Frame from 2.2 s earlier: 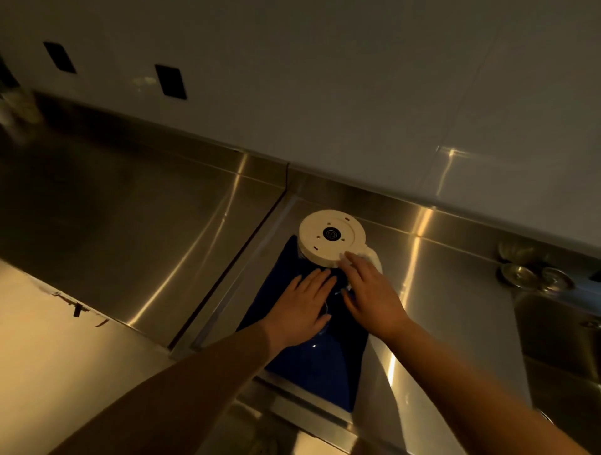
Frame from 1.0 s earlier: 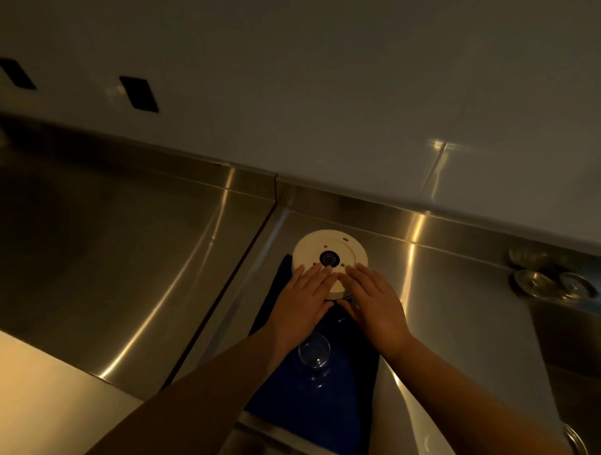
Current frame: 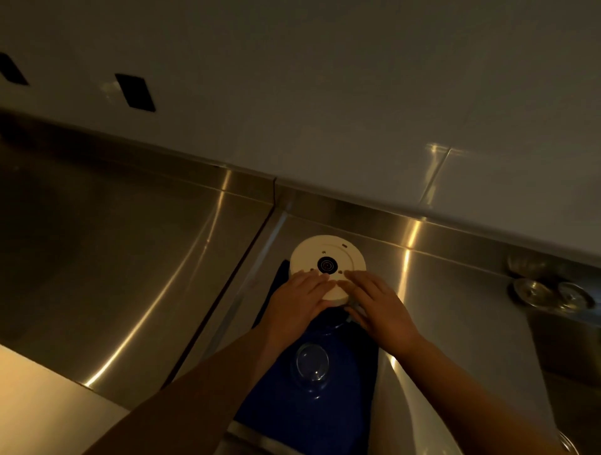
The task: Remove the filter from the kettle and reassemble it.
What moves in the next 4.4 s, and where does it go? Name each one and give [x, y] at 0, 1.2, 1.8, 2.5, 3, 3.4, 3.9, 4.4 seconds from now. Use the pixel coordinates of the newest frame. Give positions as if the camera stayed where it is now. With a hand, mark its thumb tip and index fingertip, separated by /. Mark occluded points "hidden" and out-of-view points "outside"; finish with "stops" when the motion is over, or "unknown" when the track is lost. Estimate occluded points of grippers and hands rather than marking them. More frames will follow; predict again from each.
glass kettle with cream handle and base: [328, 281] [325, 278] [325, 281] [323, 277] [332, 289] [341, 301] [353, 300] [367, 289]
left hand: [328, 302]/[330, 285] [328, 298]/[339, 267] [328, 270]/[328, 234] [316, 261]/[336, 226] [313, 259]/[330, 229] [334, 278]/[349, 244] [348, 286]/[370, 257] [354, 281]/[362, 249]
right hand: [347, 305]/[343, 278] [348, 288]/[351, 255] [348, 277]/[342, 237] [350, 283]/[345, 248] [346, 267]/[335, 243] [363, 290]/[350, 259] [369, 294]/[373, 262] [361, 292]/[362, 255]

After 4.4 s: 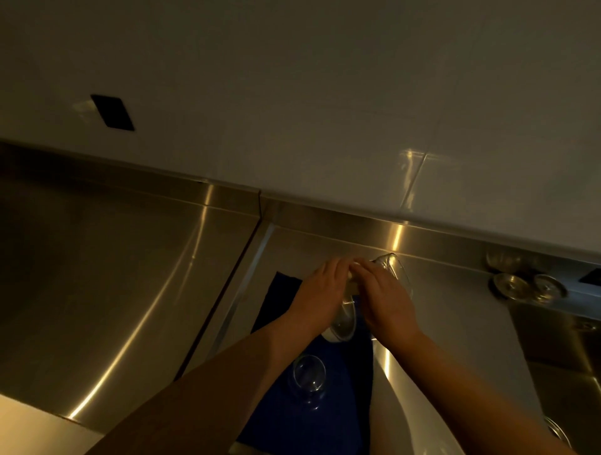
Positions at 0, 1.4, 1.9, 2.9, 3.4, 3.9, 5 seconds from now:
glass kettle with cream handle and base: [359, 296] [329, 292] [328, 293] [326, 298] stops
clear glass filter cup: [309, 380] [309, 380] [309, 380] [323, 384] [330, 390] [318, 400] [320, 402]
left hand: [346, 288]/[351, 257] [286, 309]/[305, 276] [296, 334]/[306, 294] [321, 391]/[322, 349] [328, 394]/[327, 350] [308, 413]/[317, 368] [309, 403]/[300, 360]
right hand: [353, 299]/[352, 263] [308, 340]/[302, 304] [304, 373]/[298, 345] [306, 398]/[307, 364] [310, 407]/[313, 359] [311, 426]/[314, 364] [325, 429]/[315, 375]

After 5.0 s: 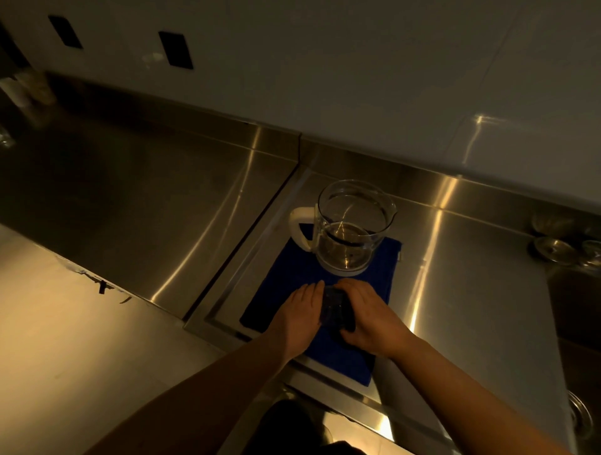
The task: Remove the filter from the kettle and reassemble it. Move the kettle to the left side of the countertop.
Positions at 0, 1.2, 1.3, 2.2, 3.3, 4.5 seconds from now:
glass kettle with cream handle and base: [351, 226] [351, 226] [351, 226] [352, 224] [344, 220] [18, 171]
clear glass filter cup: [334, 308] [343, 302] [343, 302] [349, 294] [307, 281] outside
left hand: [324, 311]/[321, 275] [338, 317]/[341, 270] [343, 322]/[349, 279] [364, 309]/[366, 269] [311, 297]/[321, 254] outside
right hand: [336, 328]/[333, 283] [340, 287]/[343, 254] [346, 279]/[349, 249] [331, 242]/[336, 216] [317, 232]/[316, 228] [2, 186]/[15, 184]

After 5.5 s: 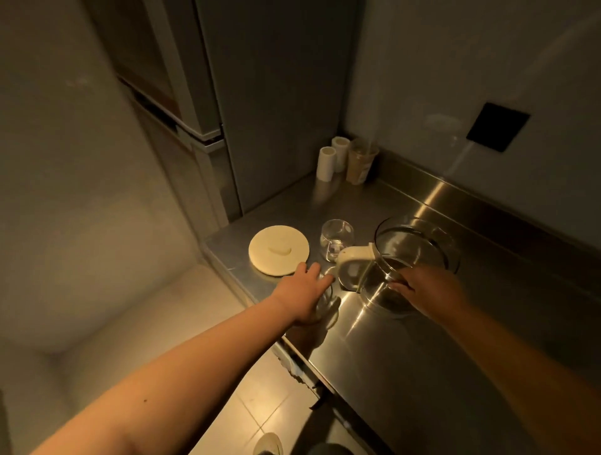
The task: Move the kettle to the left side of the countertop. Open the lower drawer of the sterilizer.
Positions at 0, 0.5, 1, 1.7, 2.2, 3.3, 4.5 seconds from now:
steel-framed lower sterilizer door: [177, 183] [177, 183] [177, 183] [177, 183] [181, 188] [191, 199] [175, 226]
left hand: [319, 311]/[333, 269] [334, 306]/[347, 261] [276, 257]/[273, 222] [160, 153]/[161, 124] [158, 135]/[163, 112] [150, 135]/[162, 113] [105, 163]/[112, 131]
right hand: [388, 280]/[388, 277] [385, 281]/[385, 273] [280, 226]/[284, 205] [158, 152]/[163, 134] [161, 143]/[164, 124] [158, 142]/[167, 120] [133, 161]/[130, 143]

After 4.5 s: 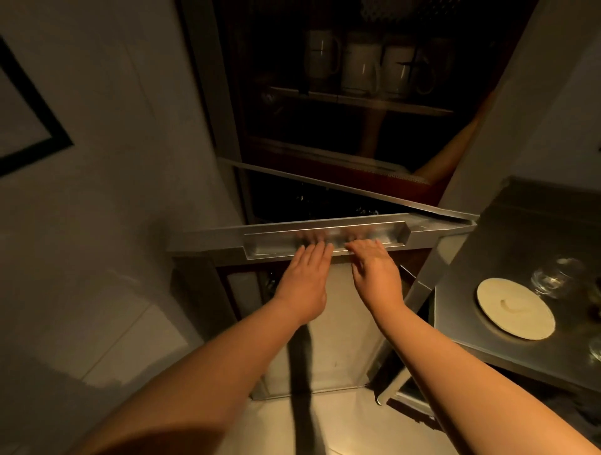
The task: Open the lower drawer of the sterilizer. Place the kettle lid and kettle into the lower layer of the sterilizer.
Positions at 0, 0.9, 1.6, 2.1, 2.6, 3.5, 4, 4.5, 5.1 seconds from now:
steel-framed lower sterilizer door: [319, 321] [315, 359] [381, 400] [427, 432] [433, 418] stops
left hand: [327, 281]/[331, 238] [324, 303]/[349, 270] [376, 351]/[404, 309] [456, 393]/[482, 343] [453, 364]/[475, 296] [482, 282]/[513, 273] [547, 295]/[577, 279] [545, 302]/[586, 288] [525, 313]/[542, 305]
right hand: [354, 266]/[345, 245] [346, 281]/[345, 260] [386, 324]/[393, 294] [453, 365]/[453, 328] [445, 365]/[451, 317] [454, 311]/[468, 277] [564, 296]/[585, 281] outside outside

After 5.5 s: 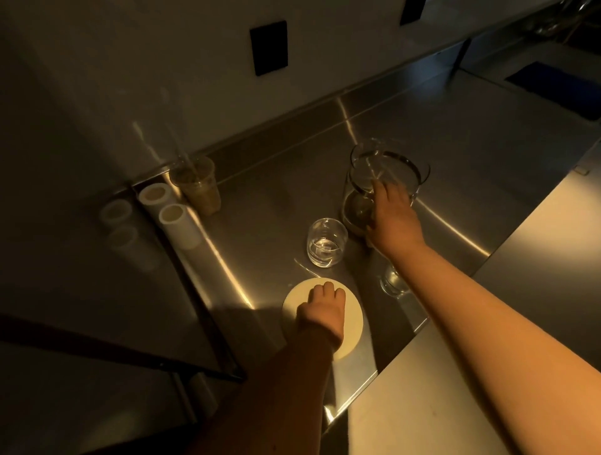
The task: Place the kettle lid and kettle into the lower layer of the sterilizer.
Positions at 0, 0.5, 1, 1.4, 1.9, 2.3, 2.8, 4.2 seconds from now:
glass kettle with cream handle and base: [380, 188] [381, 187] [382, 191] [385, 192] [392, 178] [421, 155] [509, 153] outside
round cream kettle lid: [323, 318] [323, 319] [321, 320] [322, 322] [320, 305] [325, 295] [378, 357] hidden
left hand: [331, 315]/[334, 288] [324, 317]/[328, 289] [323, 317]/[325, 290] [327, 317]/[330, 297] [324, 310]/[330, 278] [325, 320]/[337, 261] [353, 393]/[402, 286] unknown
right hand: [367, 222]/[377, 179] [376, 219]/[376, 188] [375, 213]/[377, 187] [391, 206]/[389, 185] [400, 199]/[397, 171] [439, 179]/[436, 154] [587, 224]/outside unknown

